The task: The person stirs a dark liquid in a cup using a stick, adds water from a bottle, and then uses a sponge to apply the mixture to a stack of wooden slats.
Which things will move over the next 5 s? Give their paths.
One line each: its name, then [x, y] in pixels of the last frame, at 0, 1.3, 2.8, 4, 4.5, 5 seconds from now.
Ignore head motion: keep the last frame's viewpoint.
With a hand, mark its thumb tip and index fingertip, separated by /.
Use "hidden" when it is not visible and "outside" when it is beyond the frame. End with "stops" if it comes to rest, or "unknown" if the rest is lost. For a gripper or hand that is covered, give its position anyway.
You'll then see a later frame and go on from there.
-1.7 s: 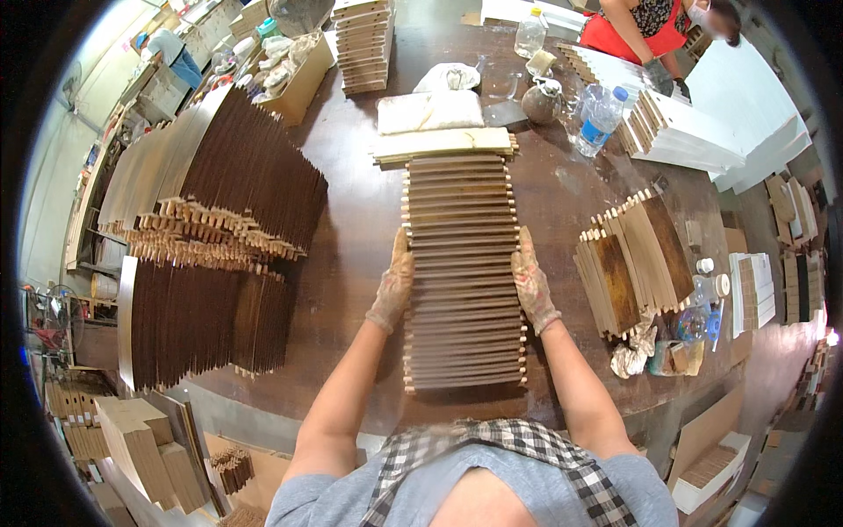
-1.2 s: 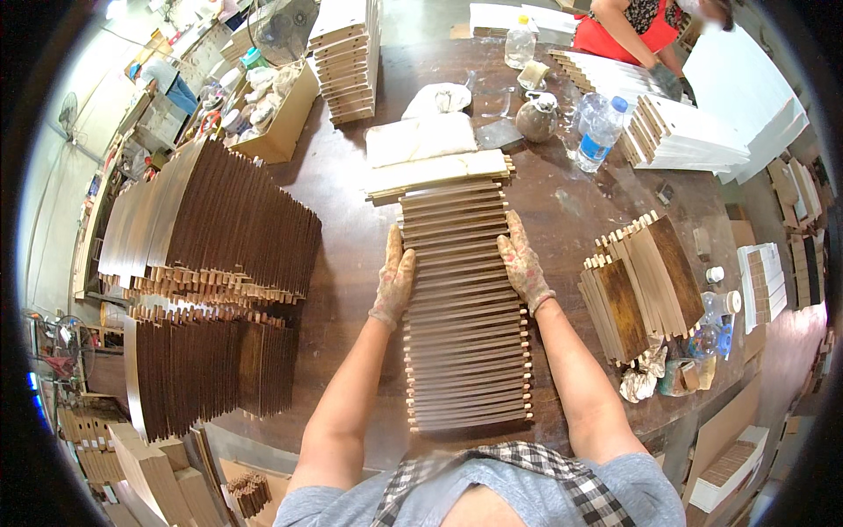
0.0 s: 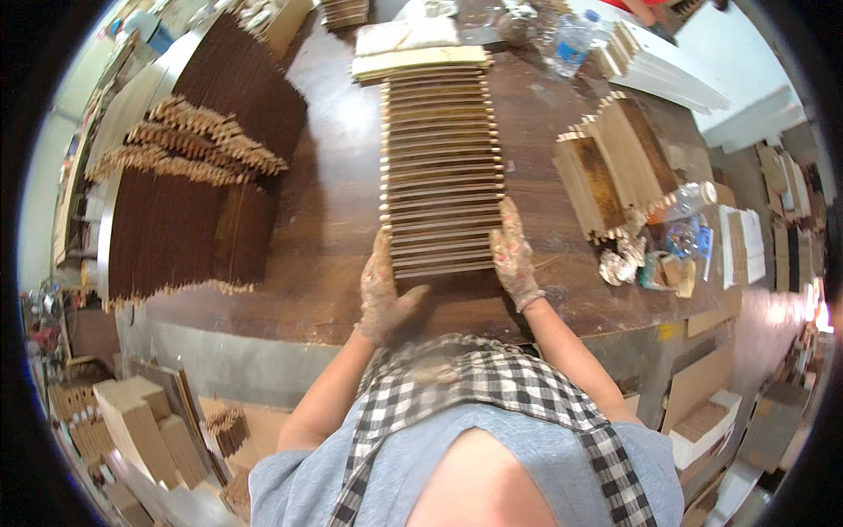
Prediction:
small bunch of wooden slats: hidden [509, 227] [643, 146] stops
brown sandpaper piece: hidden hidden hidden [615, 307] [568, 343] [643, 313]
left hand: [424, 285]/[384, 231] [371, 286]/[388, 252] [392, 300]/[357, 265] [524, 315]/[533, 288] [559, 343]/[565, 314] [628, 319]/[634, 292]
right hand: [492, 232]/[505, 200] [534, 288]/[548, 234] [514, 282]/[530, 253] [628, 303]/[616, 280] [578, 330]/[557, 324] [640, 319]/[628, 306]

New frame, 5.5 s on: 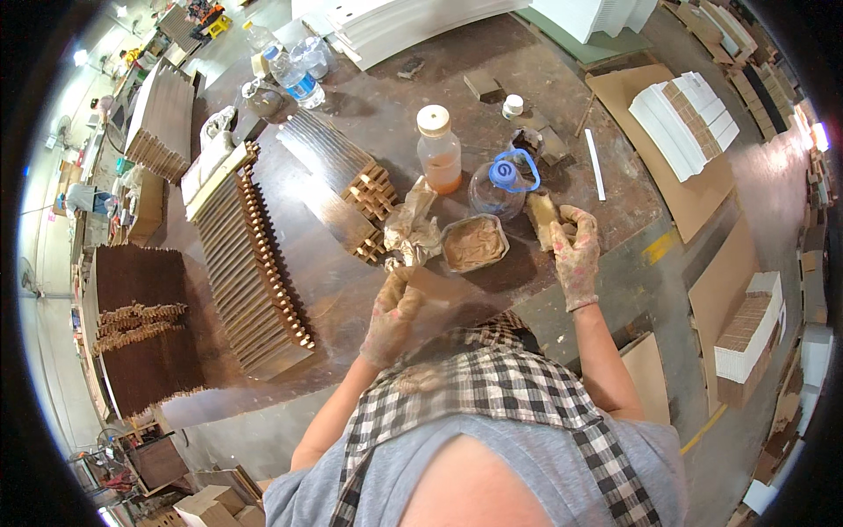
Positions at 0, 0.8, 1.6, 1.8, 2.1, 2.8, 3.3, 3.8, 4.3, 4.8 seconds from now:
brown sandpaper piece: [432, 283] [568, 209] [572, 167] stops
stained yellow sponge: [543, 219] [543, 219] [548, 223] [543, 241] [479, 283] [467, 287] [482, 300] [580, 219] [560, 220] [562, 244]
left hand: [416, 284]/[421, 271] [446, 290]/[448, 270] [446, 288]/[450, 272] [460, 289]/[457, 259] [470, 288]/[458, 238] [460, 282]/[454, 249] [463, 286]/[468, 257] [621, 368]/[653, 325] [613, 347]/[642, 301] [473, 248]/[494, 221]
right hand: [555, 225]/[563, 213] [554, 225]/[571, 207] [549, 230]/[558, 209] [566, 238]/[541, 227] [489, 294]/[477, 277] [475, 275]/[468, 255] [498, 266]/[491, 259] [601, 199]/[600, 191] [579, 204]/[581, 193] [588, 215]/[567, 201]

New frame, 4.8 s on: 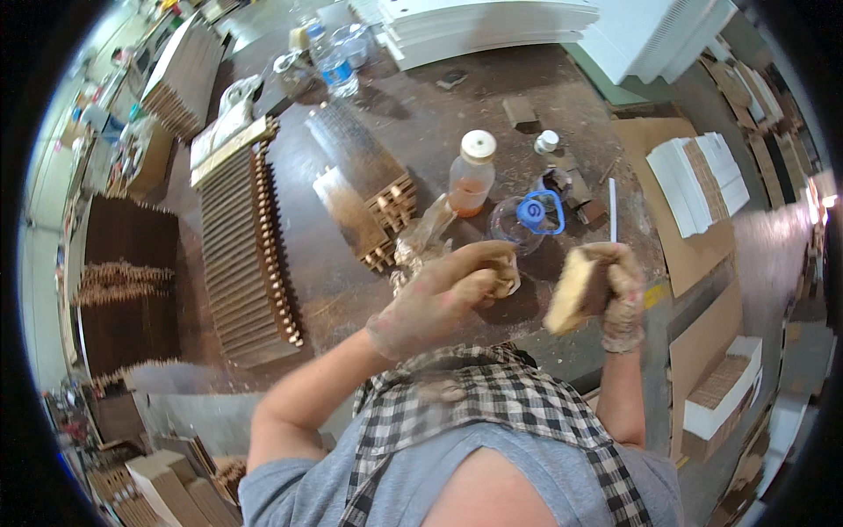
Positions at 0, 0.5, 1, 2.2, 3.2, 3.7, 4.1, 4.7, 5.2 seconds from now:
stained yellow sponge: [577, 290] [440, 301] [432, 297] [453, 285] [470, 260] [472, 254] [454, 252] [430, 312] [365, 298]
cut-off jug top with blue cap and handle: [527, 219] [527, 218] [524, 224] [607, 250] [607, 250] [607, 250] [607, 250] [605, 252] [616, 246]
stirring stick: hidden hidden hidden [521, 227] [526, 228] [525, 228] [548, 223] [530, 226] [530, 226]
left hand: [500, 283]/[522, 259] [412, 273]/[451, 273] [398, 277]/[434, 267] [452, 280]/[462, 259] [466, 265]/[465, 240] [463, 253]/[466, 229] [425, 228]/[447, 223] [400, 291]/[422, 286] [348, 281]/[353, 271]
right hand: [607, 267]/[589, 250] [530, 223]/[536, 195] [528, 225]/[526, 201] [521, 229]/[522, 221] [538, 214]/[538, 219] [533, 223]/[533, 225] [563, 237]/[568, 228] [606, 253]/[617, 226] [585, 260]/[589, 242]

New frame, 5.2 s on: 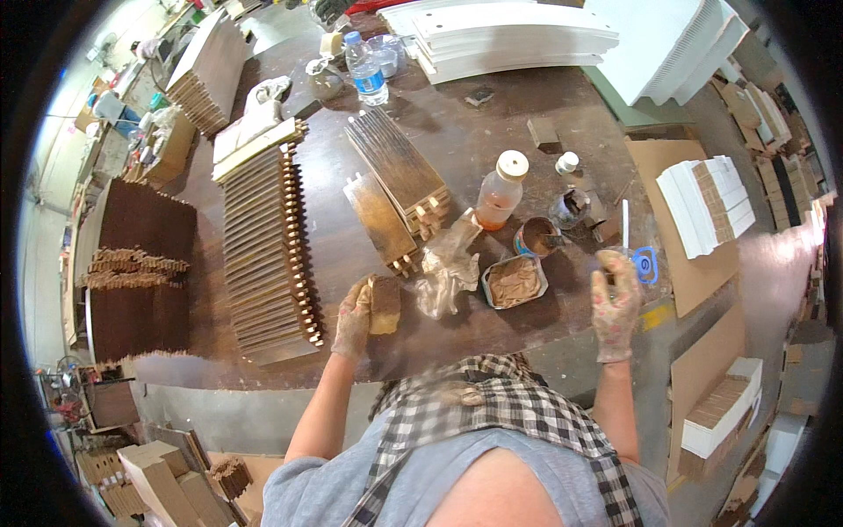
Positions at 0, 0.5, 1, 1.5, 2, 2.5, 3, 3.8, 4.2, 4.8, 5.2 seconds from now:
stained yellow sponge: [385, 304] [362, 302] stops
stirring stick: [551, 241] [551, 241] [551, 241] [551, 241] [541, 230] [532, 220] [531, 225] [534, 222] [529, 229] stops
small blue cup of brown stain: [535, 238] [535, 238] [535, 238] [535, 238] [520, 226] stops
white-capped bottle of orange liquid: [501, 191] [501, 191] [498, 162] [499, 140] stops
water bottle with blue label: [365, 71] [365, 71] [365, 71] [365, 71] [365, 71] [365, 71] [365, 71] [365, 71] [365, 71] [363, 73] [323, 71]
left hand: [367, 287]/[371, 277] [331, 301]/[328, 274] [426, 309]/[430, 290] [516, 310]/[501, 252] [504, 287]/[489, 246] [513, 258]/[497, 208] [513, 260]/[497, 213] [471, 265]/[472, 253] [308, 149]/[304, 140] [385, 87]/[358, 64] [342, 86]/[320, 70]
right hand: [597, 274]/[601, 257] [554, 225]/[566, 193] [505, 141]/[493, 122] [550, 231]/[539, 177] [526, 245]/[512, 195] [542, 223]/[538, 217] [545, 224]/[539, 222] [548, 220]/[542, 220] [537, 231]/[532, 229] stops

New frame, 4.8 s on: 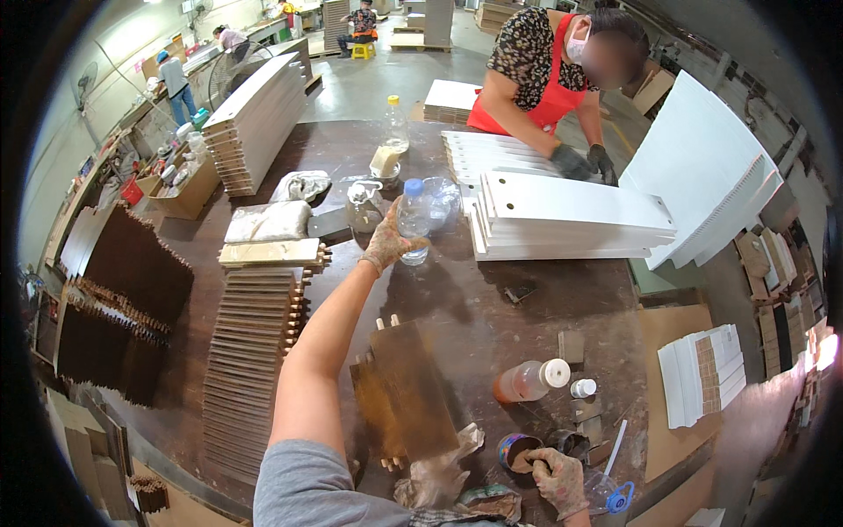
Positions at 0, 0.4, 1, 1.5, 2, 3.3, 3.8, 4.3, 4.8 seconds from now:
stirring stick: [526, 458] [526, 456] [529, 456] [550, 458] [552, 455] [529, 455] [536, 452] [528, 455] [528, 456]
water bottle with blue label: [414, 221] [371, 216] [338, 510] [461, 509] [470, 499] [461, 505] [314, 377] [400, 245] [413, 269]
left hand: [431, 241]/[412, 198] [387, 232]/[369, 198] [349, 521]/[330, 451] [459, 524]/[459, 473] [478, 509]/[469, 466] outside/[464, 468] [324, 380]/[305, 309] [409, 254]/[401, 219] [366, 247]/[351, 210]
right hand: [537, 461]/[533, 456] [531, 459]/[527, 453] [541, 445]/[536, 441] [551, 456]/[547, 448] [551, 457]/[547, 449] [531, 446]/[529, 445] [540, 441]/[546, 437] [530, 445]/[536, 444] [536, 445]/[540, 447]

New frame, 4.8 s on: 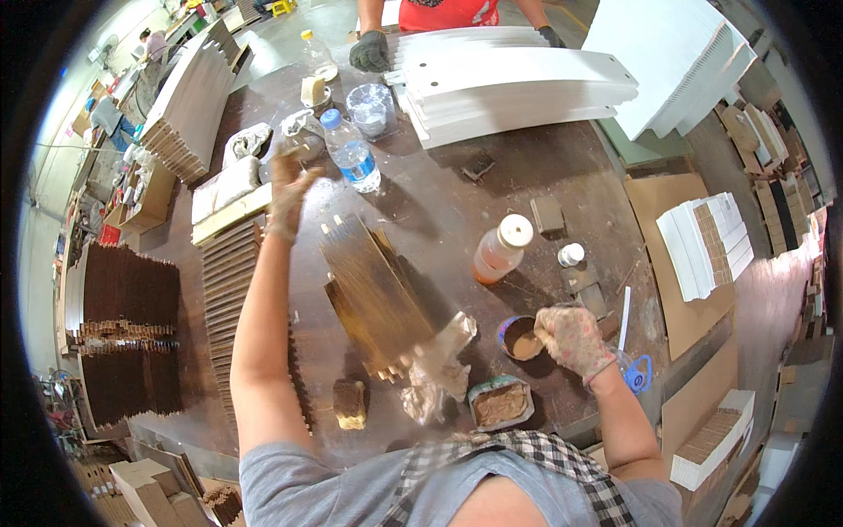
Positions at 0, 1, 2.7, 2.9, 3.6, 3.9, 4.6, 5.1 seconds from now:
small blue cup of brown stain: [519, 339] [519, 339] [530, 338] [533, 335] [534, 337] stops
left hand: [319, 169]/[296, 141] [500, 371]/[498, 321] [537, 356]/[535, 316] stops
right hand: [539, 327]/[544, 329] [526, 335]/[533, 331] [538, 331]/[540, 329] [542, 348]/[543, 348] [542, 333]/[542, 330] [536, 349]/[536, 344] [553, 339]/[552, 336] [551, 344]/[552, 342]

